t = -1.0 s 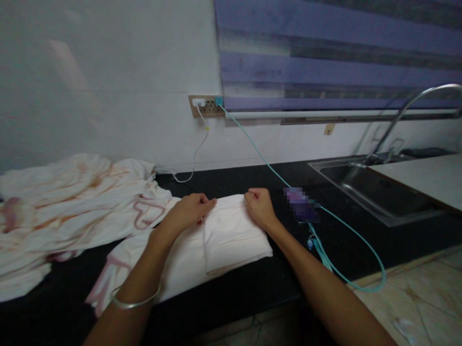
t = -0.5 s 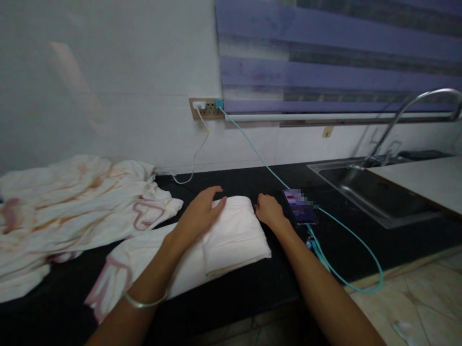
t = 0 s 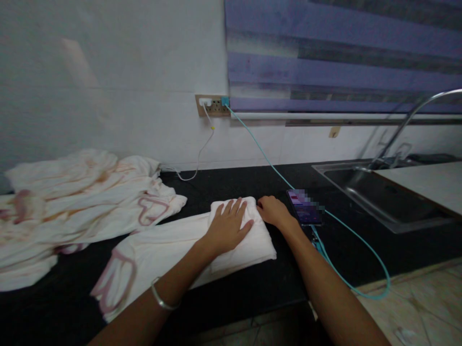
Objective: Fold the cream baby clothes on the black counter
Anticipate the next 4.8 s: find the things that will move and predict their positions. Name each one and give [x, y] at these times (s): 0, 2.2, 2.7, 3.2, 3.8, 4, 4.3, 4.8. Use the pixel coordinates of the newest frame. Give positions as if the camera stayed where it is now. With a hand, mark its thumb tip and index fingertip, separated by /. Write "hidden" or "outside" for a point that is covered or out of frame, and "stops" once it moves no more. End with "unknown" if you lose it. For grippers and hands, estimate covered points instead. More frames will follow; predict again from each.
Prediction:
cream baby garment with pink trim: [206, 245] [213, 230] [226, 217] [236, 215] [233, 214] [234, 214] [227, 215] [224, 218]
left hand: [252, 222]/[248, 204] [230, 195]/[229, 178] [241, 205]/[235, 189] [247, 203]/[250, 194] [231, 190]/[243, 192] [232, 193]/[241, 194] [226, 199]/[234, 195] [222, 196]/[213, 189]
right hand: [258, 207]/[259, 210] [228, 205]/[227, 195] unknown

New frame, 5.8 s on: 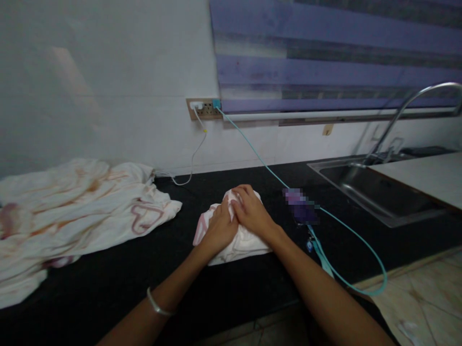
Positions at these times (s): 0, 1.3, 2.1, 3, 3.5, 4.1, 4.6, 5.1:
cream baby garment with pink trim: [232, 229] [244, 228] [246, 227] [222, 212] [223, 207] [225, 205] [224, 218] [231, 222]
right hand: [233, 202]/[228, 191] [233, 219]/[234, 198] [232, 204]/[230, 205] [228, 233]/[220, 214] [238, 225]/[228, 206] [237, 202]/[237, 198] [241, 189]/[244, 191] [249, 196]/[253, 202]

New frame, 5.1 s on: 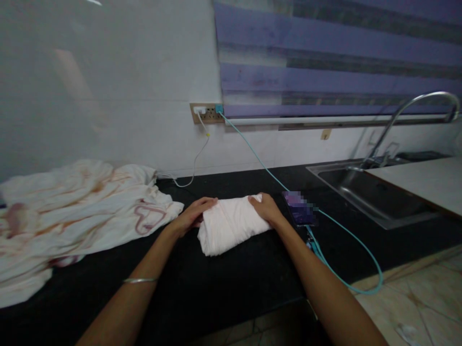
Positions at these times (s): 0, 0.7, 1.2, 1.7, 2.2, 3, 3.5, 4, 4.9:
cream baby garment with pink trim: [232, 223] [241, 221] [240, 219] [244, 212] [251, 200] [265, 179] [267, 175] stops
left hand: [219, 201]/[219, 204] [235, 217]/[241, 206] [229, 215]/[233, 202] [223, 213]/[226, 203] [214, 208]/[209, 202] stops
right hand: [249, 198]/[254, 204] [238, 209]/[235, 205] [238, 209]/[239, 199] [215, 223]/[218, 206] [236, 207]/[246, 193] [255, 180]/[261, 173] [259, 177]/[264, 171] unknown

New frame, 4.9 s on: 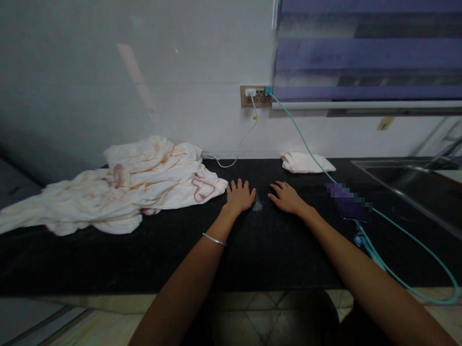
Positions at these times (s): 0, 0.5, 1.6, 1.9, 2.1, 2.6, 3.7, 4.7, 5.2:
cream baby pants with pink-edged feet: [162, 195] [162, 195] [164, 196] [173, 200] [175, 200] [173, 199] [186, 200] [186, 208] [190, 209]
left hand: [255, 189]/[246, 182] [255, 189]/[247, 182] [245, 181]/[241, 186] [275, 194]/[272, 195] [275, 192]/[274, 196] [265, 183]/[263, 196] [266, 182]/[263, 184] [268, 184]/[264, 197] [274, 187]/[267, 198]
right hand: [269, 195]/[271, 186] [268, 194]/[270, 185] [268, 194]/[270, 185] [272, 195]/[269, 186] [274, 193]/[269, 189] [265, 192]/[263, 200] [283, 183]/[290, 188] [268, 180]/[268, 199] [286, 167]/[284, 185]

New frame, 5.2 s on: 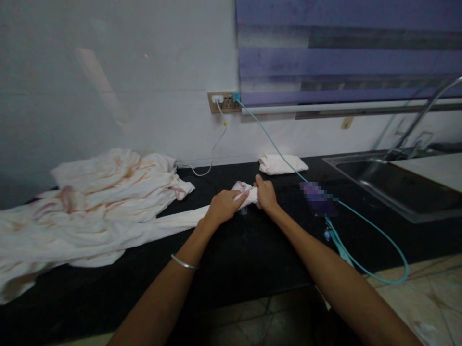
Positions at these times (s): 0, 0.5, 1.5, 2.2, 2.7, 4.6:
cream baby pants with pink-edged feet: [148, 231] [160, 234] [161, 235] [199, 213] [196, 215] [238, 197]
left hand: [247, 194]/[243, 205] [244, 192]/[242, 199] [246, 188]/[245, 186] [242, 190]/[241, 193] [238, 190]/[236, 192] [225, 171]/[244, 177]
right hand: [257, 172]/[258, 190] [272, 169]/[267, 180] [243, 185]/[241, 194] [264, 174]/[261, 173] [229, 200]/[219, 201] [264, 174]/[258, 182]

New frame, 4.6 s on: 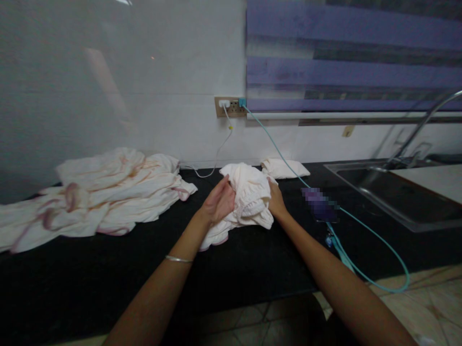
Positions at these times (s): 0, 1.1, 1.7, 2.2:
cream baby pants with pink-edged feet: [241, 200] [231, 200] [225, 205] [229, 202]
left hand: [230, 174]/[249, 180] [241, 181]/[242, 177] [234, 185]/[232, 181] [273, 223]/[268, 230]
right hand: [267, 178]/[261, 186] [255, 188]/[251, 190] [265, 180]/[261, 184] [276, 172]/[263, 172]

